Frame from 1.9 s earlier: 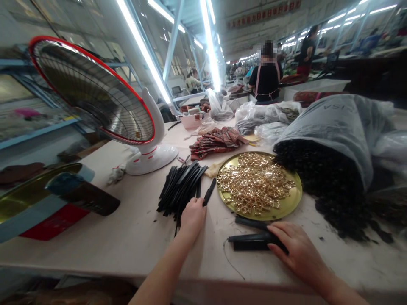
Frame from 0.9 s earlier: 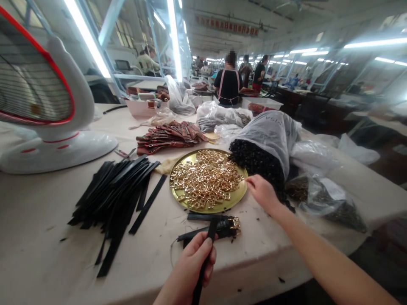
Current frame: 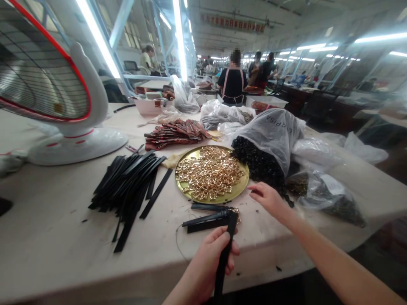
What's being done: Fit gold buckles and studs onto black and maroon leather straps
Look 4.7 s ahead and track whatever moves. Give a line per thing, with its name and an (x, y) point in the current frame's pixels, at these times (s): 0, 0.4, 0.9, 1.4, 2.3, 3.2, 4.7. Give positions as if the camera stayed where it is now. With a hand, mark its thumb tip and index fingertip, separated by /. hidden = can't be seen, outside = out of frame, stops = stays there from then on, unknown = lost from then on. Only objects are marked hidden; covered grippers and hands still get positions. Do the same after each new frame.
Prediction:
black leather strap: (225, 253) (228, 264) (234, 267) (232, 235) (234, 253) (238, 248) (221, 251)
small black keeper loop: (251, 191) (243, 225) (245, 222) (243, 221) hidden hidden hidden
left hand: (231, 232)/(236, 233) (235, 242)/(242, 241) (243, 249)/(249, 240) (234, 236)/(240, 235) (231, 255)/(233, 271) (237, 251)/(241, 259) (231, 237)/(230, 243)
right hand: (251, 195)/(248, 192) (245, 225)/(242, 223) (245, 221)/(239, 218) (244, 219)/(242, 218) (243, 243)/(236, 240) (243, 236)/(243, 234) (234, 242)/(235, 239)

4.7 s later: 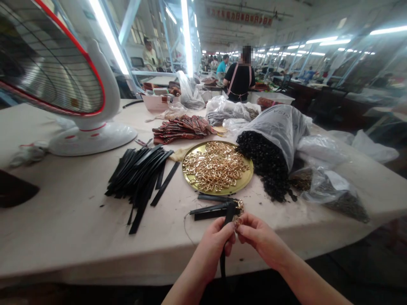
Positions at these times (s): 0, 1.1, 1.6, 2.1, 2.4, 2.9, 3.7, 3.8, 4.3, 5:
black leather strap: (226, 235) hidden hidden (238, 224) (237, 223) (235, 221) (235, 234) (240, 236) (239, 231) (227, 221)
gold buckle: (237, 222) hidden hidden (234, 225) (233, 226) (231, 221) (229, 231) (233, 235) (231, 233) (223, 220)

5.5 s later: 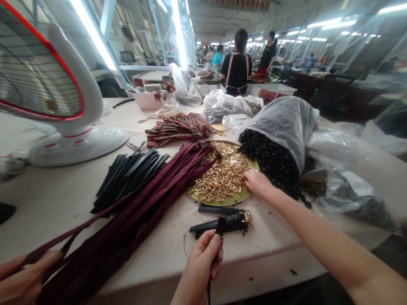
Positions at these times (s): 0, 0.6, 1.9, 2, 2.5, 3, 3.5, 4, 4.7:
black leather strap: (216, 241) (225, 257) (240, 230) (244, 236) (239, 264) (242, 260) (239, 266) (257, 303) outside
gold buckle: (219, 237) (228, 242) (242, 232) (243, 238) (244, 251) (241, 253) (251, 245) (269, 275) hidden
small black keeper loop: hidden hidden (250, 218) (252, 223) (251, 233) hidden hidden hidden hidden
left hand: (221, 233)/(223, 236) (229, 239)/(230, 244) (243, 234)/(243, 238) (246, 240)/(246, 246) (246, 259)/(249, 247) (245, 253)/(238, 247) (242, 274)/(243, 270) outside outside
right hand: (246, 180)/(245, 181) (270, 188)/(268, 185) (253, 219)/(254, 220) (254, 224)/(255, 224) (249, 244)/(248, 239) (245, 258)/(238, 250) (244, 257)/(249, 250) (262, 288)/(262, 275) outside

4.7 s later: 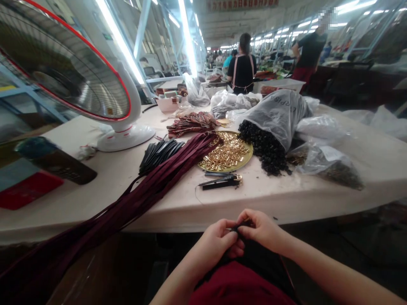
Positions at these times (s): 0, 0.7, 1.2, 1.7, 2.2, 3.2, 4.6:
black leather strap: (238, 229) (237, 227) (218, 255) (204, 249) (191, 223) (189, 220) (196, 204)
left hand: (237, 234)/(241, 228) (238, 232)/(236, 231) (227, 233)/(231, 234) (213, 226)/(211, 231) (206, 216)/(205, 219) (205, 215)/(205, 215) (209, 201)/(207, 205)
right hand: (241, 230)/(239, 226) (243, 225)/(240, 224) (234, 230)/(234, 227) (217, 227)/(219, 224) (208, 212)/(212, 214) (207, 213)/(210, 213) (212, 209)/(207, 201)

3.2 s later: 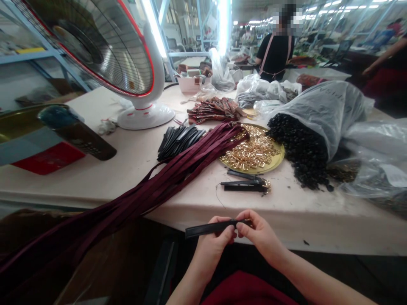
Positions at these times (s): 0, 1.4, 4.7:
black leather strap: (215, 227) (221, 207) hidden
left hand: (235, 226)/(232, 223) (236, 207)/(233, 210) (234, 117)/(233, 121)
right hand: (238, 224)/(238, 223) (239, 217)/(234, 207) unknown

